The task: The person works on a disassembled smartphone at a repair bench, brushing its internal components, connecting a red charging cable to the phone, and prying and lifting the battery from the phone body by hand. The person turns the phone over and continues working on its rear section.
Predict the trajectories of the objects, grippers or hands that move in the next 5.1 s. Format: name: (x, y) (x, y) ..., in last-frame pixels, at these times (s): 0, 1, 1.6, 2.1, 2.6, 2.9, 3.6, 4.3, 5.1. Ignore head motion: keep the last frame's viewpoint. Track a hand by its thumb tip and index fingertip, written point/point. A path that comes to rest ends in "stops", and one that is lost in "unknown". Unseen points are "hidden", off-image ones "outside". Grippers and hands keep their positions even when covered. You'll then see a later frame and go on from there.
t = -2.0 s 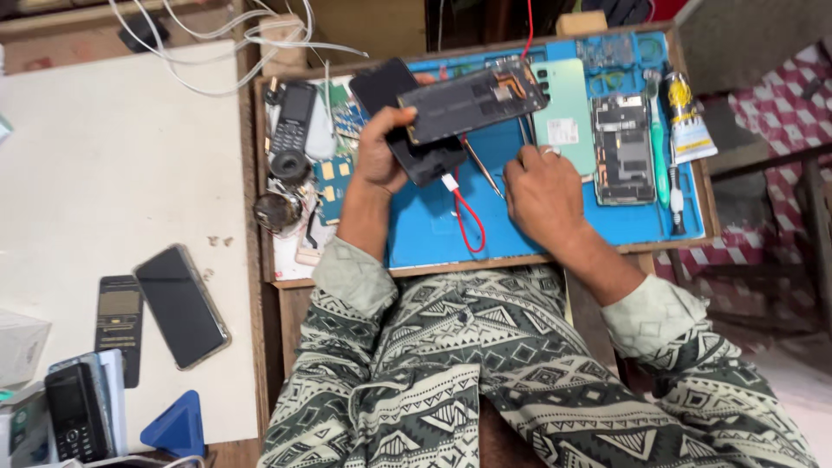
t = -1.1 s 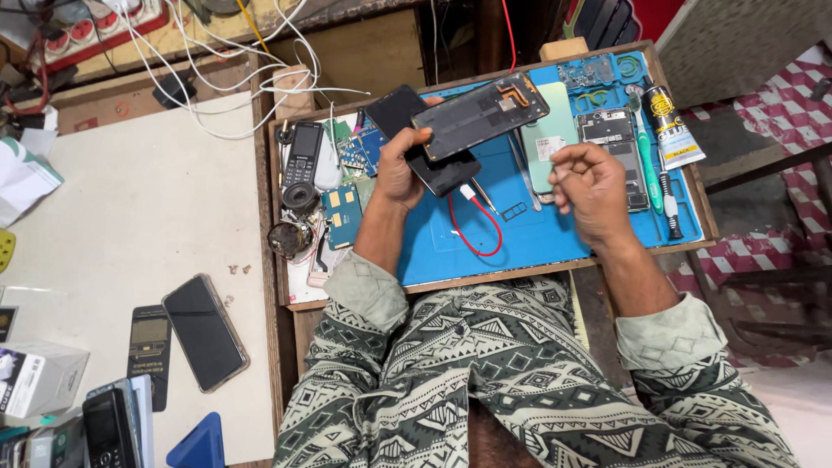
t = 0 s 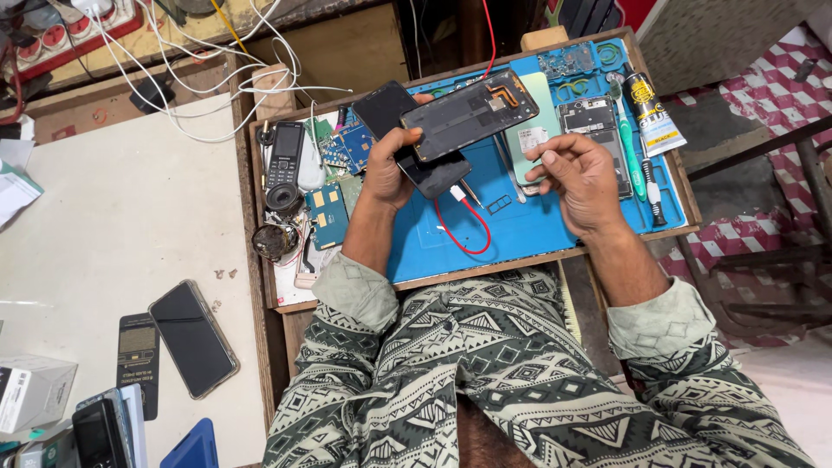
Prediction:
phone display panel with orange flex cable: (468, 116) (480, 128) (488, 139) (478, 131) (483, 136) (490, 144) (493, 148) (497, 145) (491, 152)
black slab-shaped phone: (411, 140) (419, 148) (422, 153) (417, 152) (422, 154) (428, 156) (433, 161) (437, 161) (439, 178)
red charging cable: (477, 251) (472, 258) (472, 265) (465, 271) (470, 272) (473, 275) (458, 279) stops
left hand: (415, 134)/(427, 103) (426, 150)/(441, 105) (430, 156)/(448, 117) (414, 140)/(449, 134) (420, 141)/(448, 129) (429, 146)/(457, 123) (428, 140)/(468, 141) (429, 132)/(469, 132) (436, 147)/(467, 145)
right hand: (546, 154)/(543, 150) (562, 145)/(571, 129) (559, 151)/(574, 142) (577, 153)/(576, 132) (567, 151)/(569, 137) (570, 149)/(571, 144) (564, 154)/(566, 146) stops

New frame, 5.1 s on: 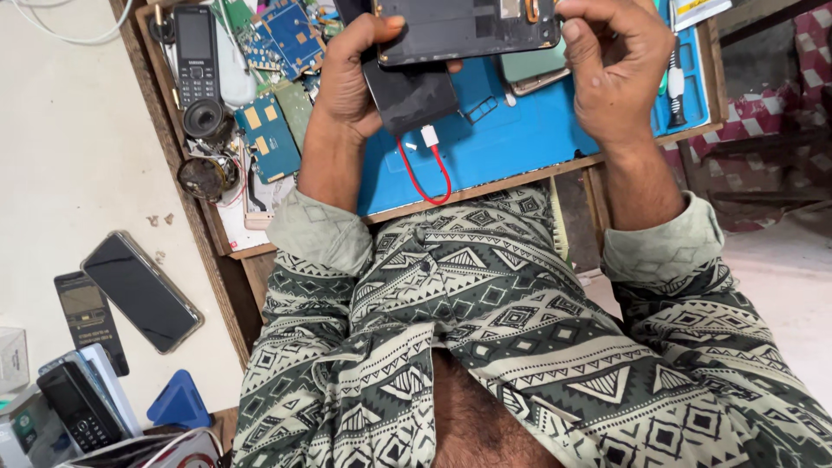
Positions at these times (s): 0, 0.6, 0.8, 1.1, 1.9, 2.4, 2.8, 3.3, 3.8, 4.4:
phone display panel with orange flex cable: (468, 23) (467, 31) (473, 34) (476, 31) (479, 28) (470, 21) (470, 19) (471, 16) (478, 13) (483, 11)
black slab-shaped phone: (400, 68) (399, 77) (399, 71) (400, 70) (413, 62) (415, 48) (418, 44) (418, 47) (416, 52) (419, 55)
red charging cable: (438, 202) (430, 190) (434, 187) (434, 187) (450, 191) (468, 192) stops
left hand: (391, 20)/(435, 14) (400, 50)/(422, 28) (404, 60)/(414, 22) (407, 61)/(418, 21) (416, 41)/(425, 20) (409, 23)/(426, 24) (416, 21)/(433, 15) (414, 22)/(431, 23) (418, 35)/(427, 18) (419, 38)/(430, 15)
right hand: (567, 18)/(564, 12) (569, 21)/(568, 16) (590, 10)/(589, 3) (590, 10)/outside (516, 69)/(519, 70) (516, 69)/(517, 59) (516, 60)/(517, 50) (517, 62)/(513, 48) (521, 59)/(526, 32) (525, 59)/(533, 42)

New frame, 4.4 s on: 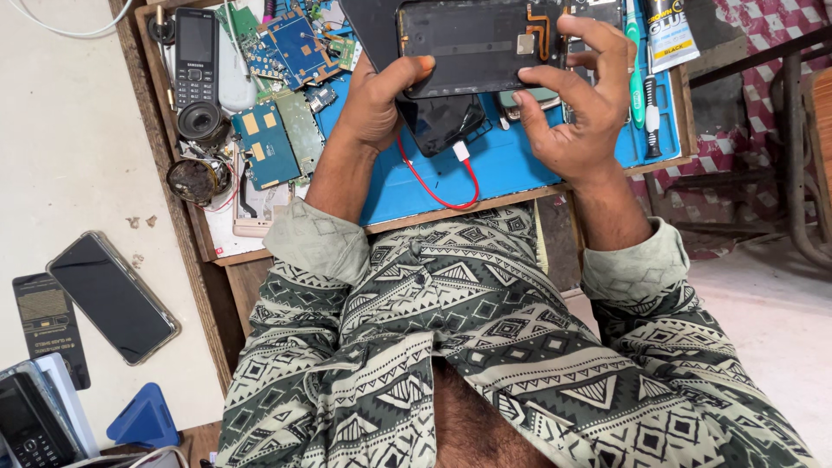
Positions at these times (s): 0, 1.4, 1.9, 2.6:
right hand: (517, 93)/(526, 78) (617, 43)/(616, 39) (510, 100)/(522, 81) (508, 98)/(520, 90)

